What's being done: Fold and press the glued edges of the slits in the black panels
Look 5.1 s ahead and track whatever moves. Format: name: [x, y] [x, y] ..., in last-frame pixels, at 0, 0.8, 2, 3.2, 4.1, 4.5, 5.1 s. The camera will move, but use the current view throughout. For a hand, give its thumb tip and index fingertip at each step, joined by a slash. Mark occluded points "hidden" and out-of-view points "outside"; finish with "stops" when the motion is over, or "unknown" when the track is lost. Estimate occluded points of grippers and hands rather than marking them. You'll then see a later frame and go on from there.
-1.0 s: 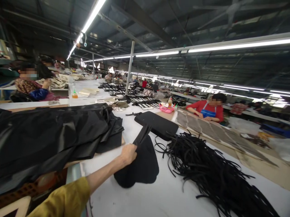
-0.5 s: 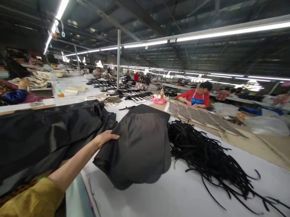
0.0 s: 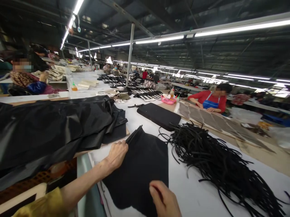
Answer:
black leather panel: [138, 172] [140, 170] outside outside hidden outside outside
black leather panel: [131, 181] [128, 172] [195, 211] stops
left hand: [123, 149]/[126, 151] [129, 145]/[127, 139] outside outside outside outside outside

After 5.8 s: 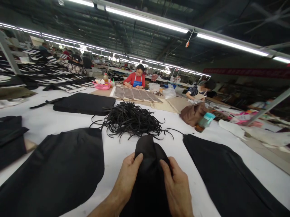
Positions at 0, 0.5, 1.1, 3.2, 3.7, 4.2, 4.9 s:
black leather panel: [150, 184] [154, 194] [150, 201] outside outside [138, 213] [137, 214]
left hand: [145, 153]/[150, 154] [125, 151]/[128, 149] [113, 150]/[113, 153] outside/[92, 210] outside outside/[110, 211] [136, 168]/[132, 169]
right hand: [162, 160]/[161, 166] [187, 163]/[185, 172] [199, 174]/[197, 178] unknown

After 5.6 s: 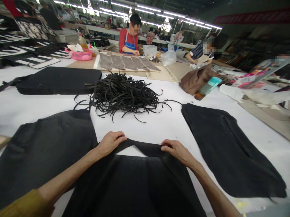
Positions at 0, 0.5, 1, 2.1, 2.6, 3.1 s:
black leather panel: [134, 190] [135, 189] [135, 184] [141, 173] [140, 170] [141, 167]
left hand: [127, 137]/[124, 142] [101, 146]/[100, 148] [101, 147]/[100, 142] unknown
right hand: [162, 147]/[161, 148] [168, 142]/[167, 146] [171, 144]/[171, 143] [180, 151]/[169, 143] [181, 157]/[169, 143] [181, 155]/[170, 145]

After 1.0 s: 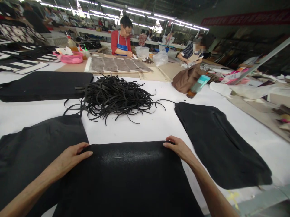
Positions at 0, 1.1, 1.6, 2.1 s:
black leather panel: [129, 187] [134, 175] [134, 172] [134, 170]
right hand: [164, 143]/[165, 142] [172, 150]/[162, 142] [173, 155]/[162, 142] [173, 153]/[163, 144]

